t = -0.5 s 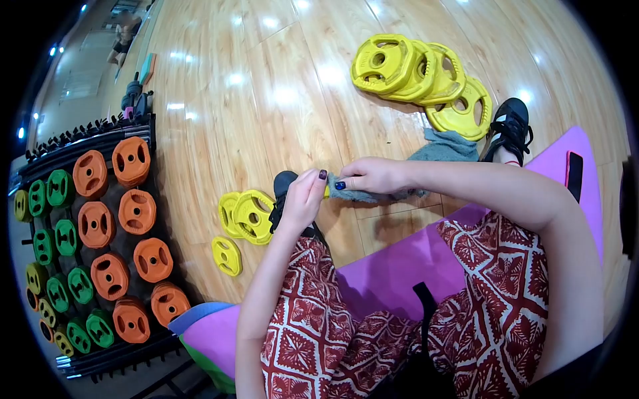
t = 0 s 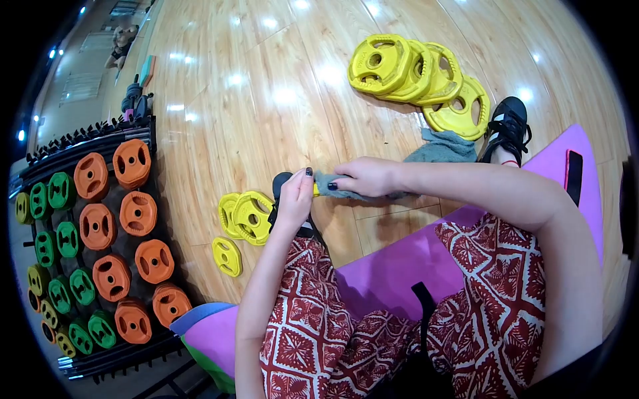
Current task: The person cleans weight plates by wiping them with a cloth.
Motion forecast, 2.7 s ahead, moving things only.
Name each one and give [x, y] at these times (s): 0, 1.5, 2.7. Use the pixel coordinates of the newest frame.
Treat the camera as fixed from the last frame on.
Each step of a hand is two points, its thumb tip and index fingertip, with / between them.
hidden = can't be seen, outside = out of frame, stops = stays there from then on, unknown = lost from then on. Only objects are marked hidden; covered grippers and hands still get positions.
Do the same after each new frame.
gray cloth: [394, 180] [390, 184] [403, 165]
small yellow weight plate: [316, 190] [312, 187] [293, 195]
left hand: [311, 173]/[312, 182] [296, 170]/[309, 179] [282, 180]/[294, 184]
right hand: [332, 185]/[337, 184] [343, 188]/[330, 185] [303, 190]/[315, 181]

